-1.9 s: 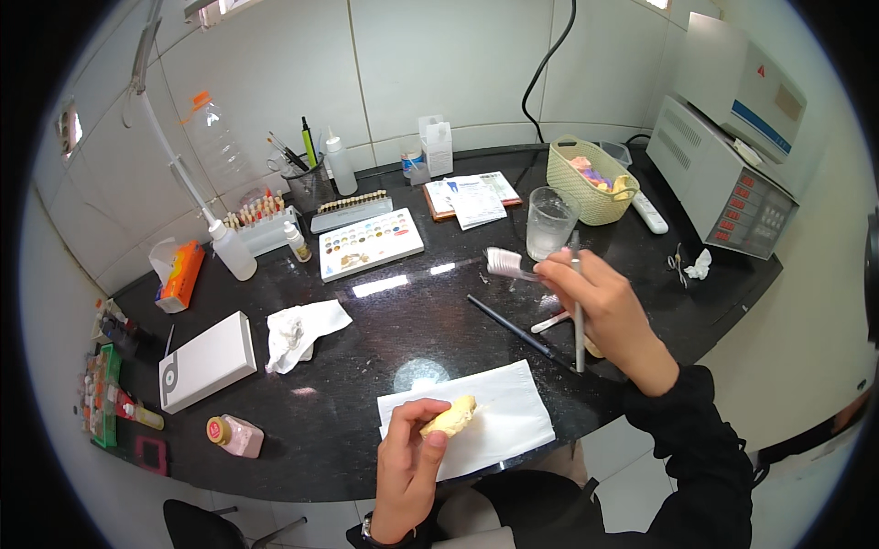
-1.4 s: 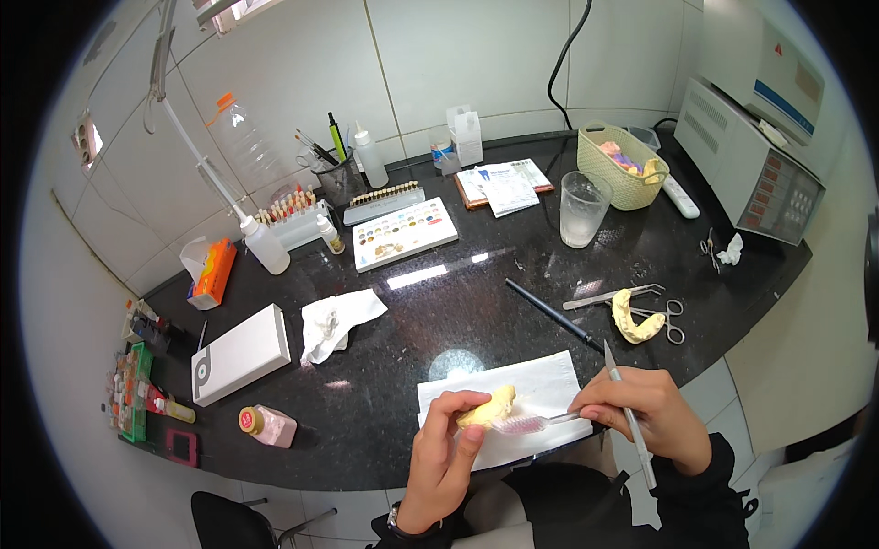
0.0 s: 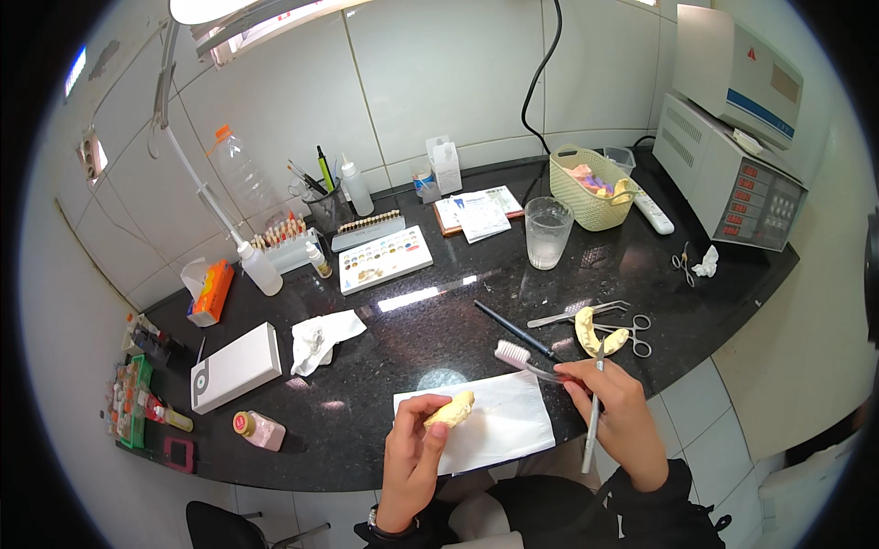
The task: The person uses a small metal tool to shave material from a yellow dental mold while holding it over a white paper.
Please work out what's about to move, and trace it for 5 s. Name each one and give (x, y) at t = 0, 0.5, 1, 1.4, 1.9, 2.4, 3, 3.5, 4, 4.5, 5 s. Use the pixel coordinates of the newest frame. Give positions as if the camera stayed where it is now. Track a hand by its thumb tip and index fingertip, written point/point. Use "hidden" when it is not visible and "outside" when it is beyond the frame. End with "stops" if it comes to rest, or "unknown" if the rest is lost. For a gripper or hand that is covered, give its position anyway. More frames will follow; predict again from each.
yellow dental mold: (452, 410) (451, 405) (451, 412) (481, 429) (496, 434) (448, 423) (422, 415) (431, 415) (434, 420) (442, 418) (463, 406)
metal scalpel: (595, 409) (569, 395) (579, 418) (595, 438) (619, 450) (607, 424) (565, 451) (568, 444) (580, 455) (576, 449) (622, 422)
red-handled toothbrush: (555, 376) (546, 361) (556, 362) stops
left hand: (445, 422)/(445, 402) (446, 414)/(445, 397) (443, 421)/(445, 404) (451, 420)/(473, 415) (467, 419)/(489, 422) (434, 425)/(448, 412) (398, 409)/(418, 405) (412, 409)/(430, 407) (415, 416)/(435, 411) (433, 422)/(443, 407) (468, 427)/(458, 398)
right hand: (572, 386)/(569, 368) (556, 374)/(555, 355) (555, 393)/(555, 375) (564, 415)/(569, 394) (593, 433)/(598, 402) (573, 401)/(571, 395) (533, 434)/(538, 423) (543, 426)/(547, 419) (548, 438)/(564, 411) (540, 424)/(552, 417) (602, 396)/(598, 384)

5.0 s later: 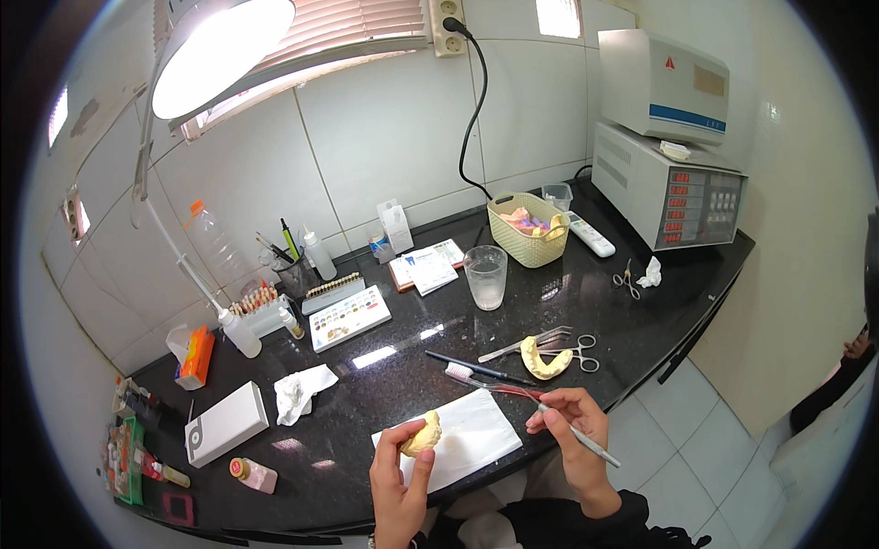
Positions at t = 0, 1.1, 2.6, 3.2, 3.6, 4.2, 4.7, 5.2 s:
metal scalpel: (574, 431) (543, 431) (502, 452) (500, 457) (500, 456) (500, 459) (496, 454) (499, 461)
right hand: (550, 410)/(546, 401) (514, 423)/(516, 410) (464, 458)/(461, 451) (459, 459)/(454, 452) stops

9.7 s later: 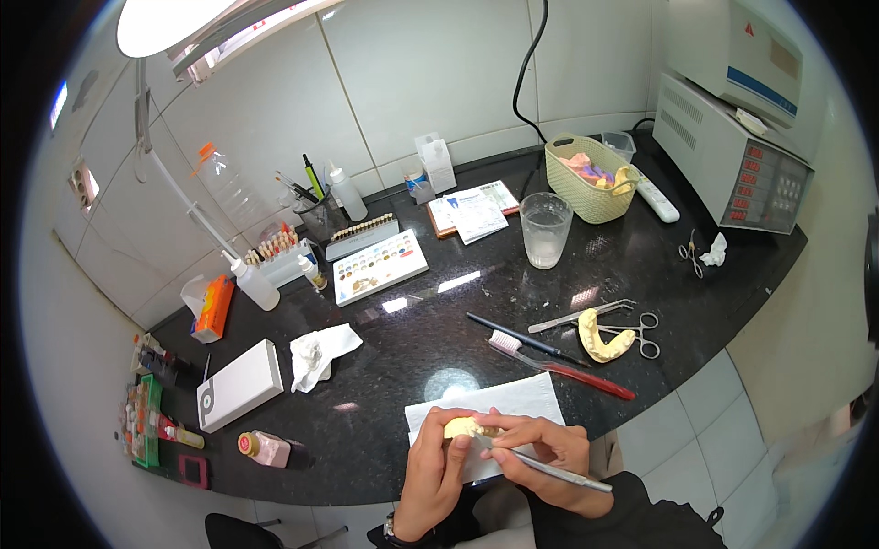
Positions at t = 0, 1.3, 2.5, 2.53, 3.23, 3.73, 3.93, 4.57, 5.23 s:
yellow dental mold: (463, 427) (459, 427) (487, 412) (487, 412) (473, 414) stops
metal scalpel: (544, 468) (529, 480) (583, 435) (583, 434) (578, 393) (600, 407) (599, 425) (603, 435) (621, 433)
red-handled toothbrush: (560, 369) (560, 369) (560, 369) (560, 369) (550, 362) (548, 385) (540, 420) (540, 438) (558, 434)
left hand: (467, 432)/(466, 417) (463, 431)/(464, 418) (489, 446)/(490, 414) (489, 445)/(490, 413) (474, 434)/(463, 406) (472, 432)/(462, 405) (469, 432)/(463, 407) stops
right hand: (493, 458)/(493, 443) (479, 459)/(482, 445) (542, 423)/(545, 411) (541, 422)/(545, 411) (565, 381)/(559, 359) (568, 392)/(560, 376) (557, 428)/(550, 412) (561, 444)/(554, 429) (573, 441)/(569, 425)

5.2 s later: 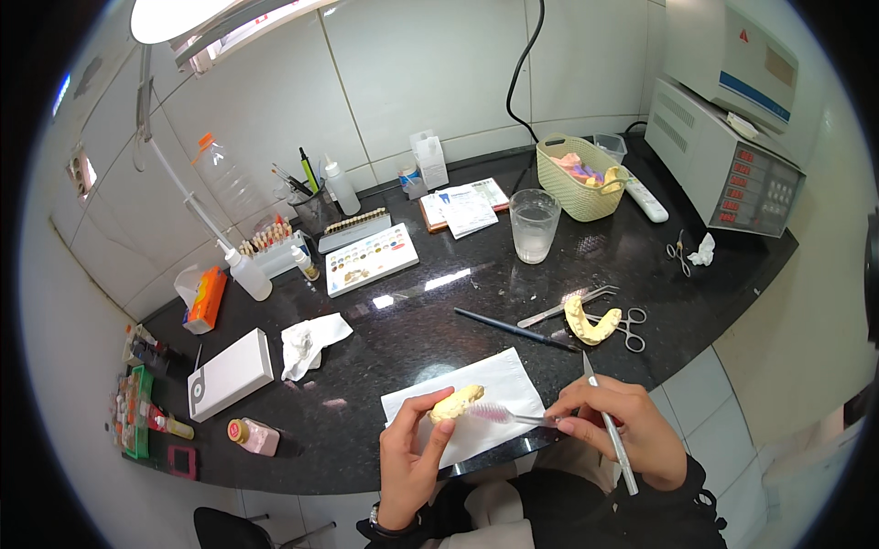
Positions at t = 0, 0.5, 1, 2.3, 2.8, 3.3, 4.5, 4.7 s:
metal scalpel: (608, 423) (614, 415) (591, 380) (540, 446) (533, 445) (531, 439) (536, 439) (540, 438)
red-handled toothbrush: (545, 421) (554, 403) (559, 358) stops
right hand: (561, 430)/(557, 414) (571, 413)/(570, 395) (557, 364)/(569, 338) (496, 429)/(504, 428) (487, 433)/(497, 431) (488, 429)/(490, 423) (491, 430)/(497, 425) (500, 427)/(500, 423)

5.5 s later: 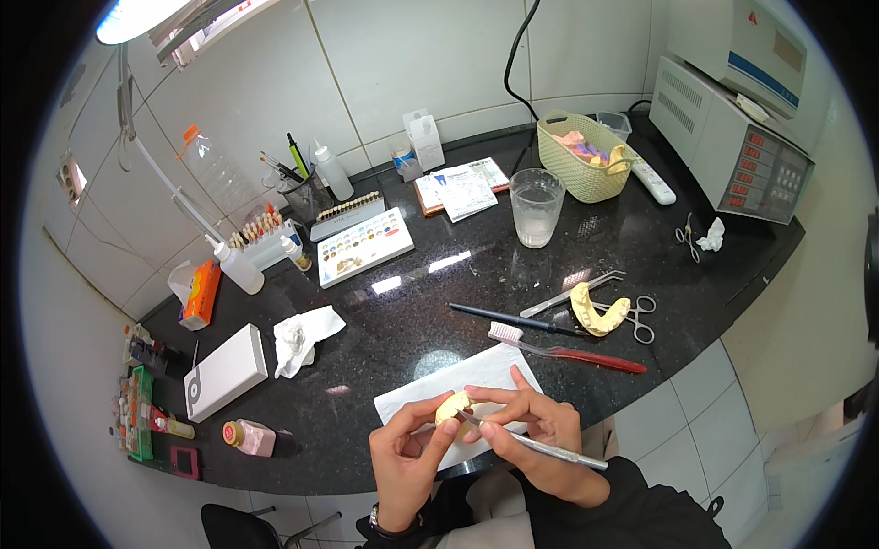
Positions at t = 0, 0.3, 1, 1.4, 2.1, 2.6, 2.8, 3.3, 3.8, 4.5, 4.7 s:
metal scalpel: (536, 445) (542, 442) (542, 441) (538, 447) (545, 439) (543, 437) (547, 432) (549, 433) (537, 447) (542, 438) (542, 438)
right hand: (491, 430)/(487, 427) (494, 428)/(503, 424) (495, 430)/(502, 427) (488, 434)/(490, 428) (499, 426)/(501, 425) (494, 430)/(498, 428) (496, 424)/(497, 425) (498, 425)/(504, 420) (488, 434)/(490, 431) (493, 430)/(498, 424) (494, 430)/(497, 426)

